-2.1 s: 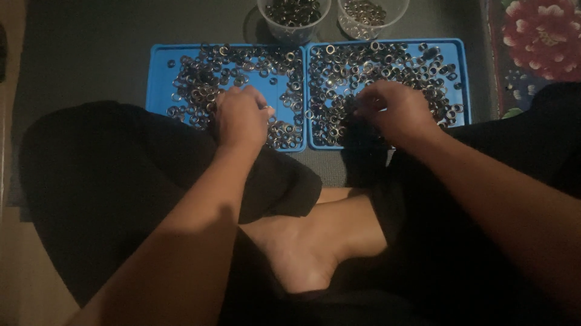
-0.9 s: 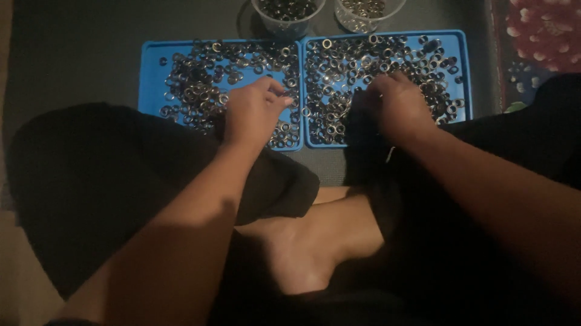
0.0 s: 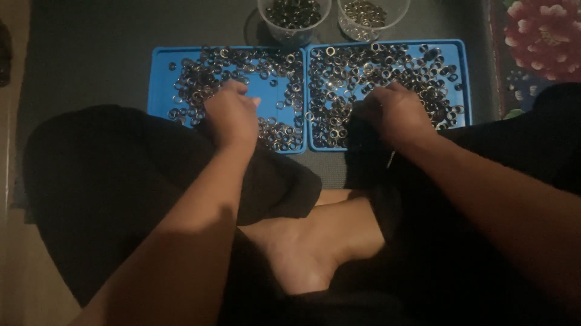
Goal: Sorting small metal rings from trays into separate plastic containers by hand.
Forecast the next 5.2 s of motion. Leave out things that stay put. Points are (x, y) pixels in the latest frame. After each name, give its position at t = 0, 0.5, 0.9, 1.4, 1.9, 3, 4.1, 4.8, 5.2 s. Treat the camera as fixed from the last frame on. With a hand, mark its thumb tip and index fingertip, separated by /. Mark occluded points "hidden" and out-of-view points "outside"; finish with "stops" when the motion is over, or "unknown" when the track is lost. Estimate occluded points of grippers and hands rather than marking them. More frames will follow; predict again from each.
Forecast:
bunch of small silver rings: (260, 98) (246, 98) (255, 105) (266, 113) (276, 121) hidden (275, 106) (267, 117) (275, 118)
left hand: (254, 99)/(244, 94) (255, 102)/(236, 97) (242, 89)/(244, 98) (264, 110)/(258, 110) (281, 130)/(277, 127) (265, 109)/(266, 107) (276, 106)/(271, 105) (268, 120)/(269, 118) (278, 119)/(270, 117)
right hand: (371, 116)/(366, 106) (375, 115)/(373, 103) (373, 123)/(367, 110) (374, 126)/(368, 113) (373, 131)/(366, 120) (382, 115)/(369, 108) (378, 111)/(367, 103) (371, 118)/(368, 108) (367, 119)/(363, 110)

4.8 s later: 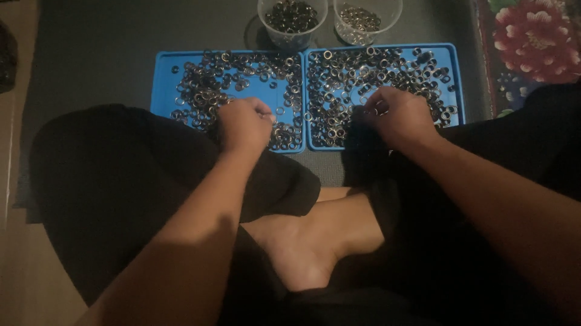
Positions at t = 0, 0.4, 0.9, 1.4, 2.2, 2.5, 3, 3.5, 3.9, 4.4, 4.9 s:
bunch of small silver rings: (266, 117) (273, 118) (276, 111) (273, 105) (273, 101) (271, 103) (307, 73) outside hidden hidden hidden
bunch of small silver rings: (379, 109) (378, 108) (377, 108) (380, 65) outside hidden hidden hidden hidden hidden hidden
left hand: (267, 119)/(268, 118) (276, 119)/(268, 117) (277, 113)/(274, 113) (280, 107)/(277, 108) (282, 106)/(280, 100) (285, 107)/(277, 102) (320, 75)/(310, 72) outside (357, 28)/(349, 25) (280, 110)/(283, 108) (287, 122)/(280, 115)
right hand: (370, 118)/(367, 107) (366, 119)/(362, 110) (368, 120)/(368, 106) (385, 115)/(368, 107) outside (389, 46)/(387, 36) (395, 96)/(390, 89) (391, 99)/(385, 94) (390, 102)/(383, 99) (357, 123)/(354, 113) (381, 117)/(375, 113)

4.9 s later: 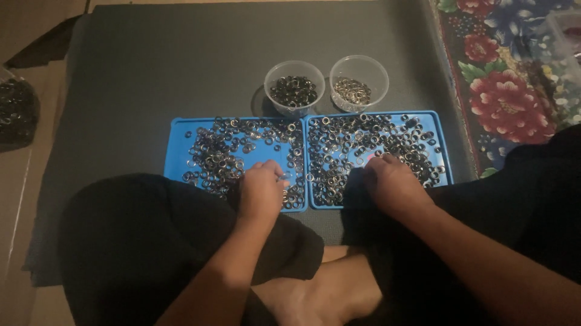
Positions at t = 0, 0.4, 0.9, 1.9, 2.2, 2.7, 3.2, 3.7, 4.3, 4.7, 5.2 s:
left hand: (287, 184)/(280, 178) (287, 182)/(279, 176) (292, 187)/(282, 180) (265, 165)/(265, 159) (261, 161)/(257, 155) (270, 175)/(265, 167) (277, 179)/(271, 176) (290, 186)/(284, 173) (298, 180)/(293, 170) (300, 179)/(295, 168) (289, 169)/(285, 167)
right hand: (373, 179)/(368, 175) (368, 180)/(354, 174) (368, 177)/(351, 169) (378, 179)/(366, 173) (381, 180)/(367, 167) (378, 182)/(366, 172) (378, 184)/(366, 173) (371, 173)/(364, 161) (371, 175)/(364, 171) (354, 182)/(345, 175) (360, 178)/(355, 169)

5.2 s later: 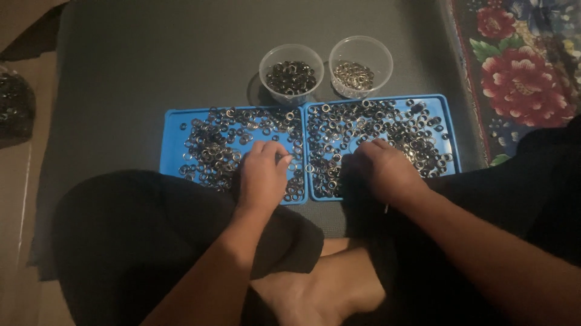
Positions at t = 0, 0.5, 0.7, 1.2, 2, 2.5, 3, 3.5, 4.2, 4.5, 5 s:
bunch of small silver rings: (283, 158) (284, 162) (281, 165) (285, 167) (287, 165) (279, 161) (279, 161) (273, 160) (265, 159) (261, 158) (267, 164)
bunch of small silver rings: hidden hidden (376, 155) hidden hidden (379, 145) (377, 147) (377, 143) hidden hidden hidden
left hand: (288, 159)/(283, 157) (291, 165)/(281, 165) (290, 167)/(283, 168) (291, 174)/(285, 171) (290, 168)/(285, 169) (287, 164)/(281, 164) (285, 162)/(279, 165) (265, 159)/(262, 162) (267, 158)/(263, 162) (269, 160)/(263, 162) (275, 165)/(269, 167)
right hand: (362, 166)/(357, 157) (362, 170)/(354, 167) (379, 161)/(370, 155) (362, 172)/(360, 166) (367, 171)/(366, 163) (376, 153)/(371, 144) (375, 153)/(372, 147) (375, 148)/(375, 141) (367, 161)/(367, 160) (364, 167)/(362, 157) (361, 166)/(358, 159)

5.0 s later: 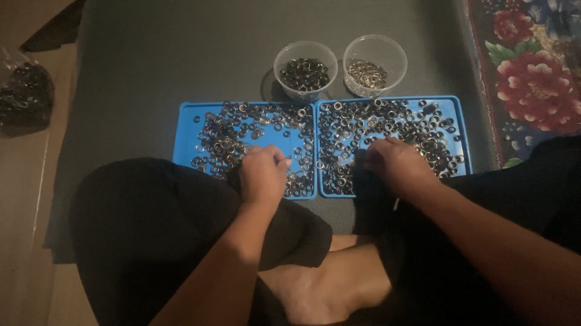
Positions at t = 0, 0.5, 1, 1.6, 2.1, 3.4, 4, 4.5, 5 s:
bunch of small silver rings: (281, 161) (276, 158) (284, 166) (291, 163) hidden (282, 154) (283, 153) (343, 96) (366, 80)
bunch of small silver rings: hidden (381, 157) hidden hidden hidden (382, 151) (383, 70) hidden hidden
left hand: (288, 163)/(282, 164) (283, 160)/(278, 161) (286, 169)/(283, 168) (299, 168)/(294, 165) (303, 170)/(299, 169) (292, 155)/(284, 155) (293, 154)/(289, 153) (354, 102)/(348, 102) (369, 83)/(369, 78)
right hand: (374, 166)/(371, 159) (375, 166)/(370, 156) (373, 180)/(372, 166) (371, 181)/(365, 163) (374, 173)/(370, 166) (376, 158)/(371, 150) (382, 76)/(372, 65) (401, 143)/(394, 140) (399, 149)/(391, 145)

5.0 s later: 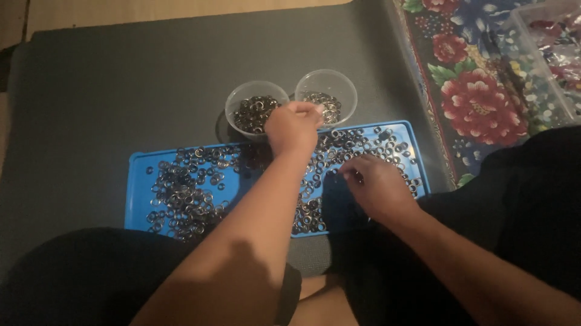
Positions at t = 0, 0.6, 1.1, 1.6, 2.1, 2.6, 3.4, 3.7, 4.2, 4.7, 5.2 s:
left hand: (315, 114)/(315, 109) (262, 186)/(254, 176) (250, 207)/(245, 202) (249, 202)/(246, 200) (248, 195)/(247, 195) (251, 211)/(245, 203) (246, 199)/(242, 198) (240, 194)/(245, 191) (237, 190)/(235, 191) (231, 193)/(234, 190) (240, 196)/(245, 192)
right hand: (351, 175)/(343, 172) (334, 204)/(330, 183) (347, 196)/(332, 189) (346, 200)/(334, 188) (354, 190)/(345, 184) (356, 195)/(344, 184) (356, 195)/(342, 187) (355, 197)/(341, 188) (355, 187)/(343, 180) (357, 189)/(349, 179) (354, 191)/(341, 182)

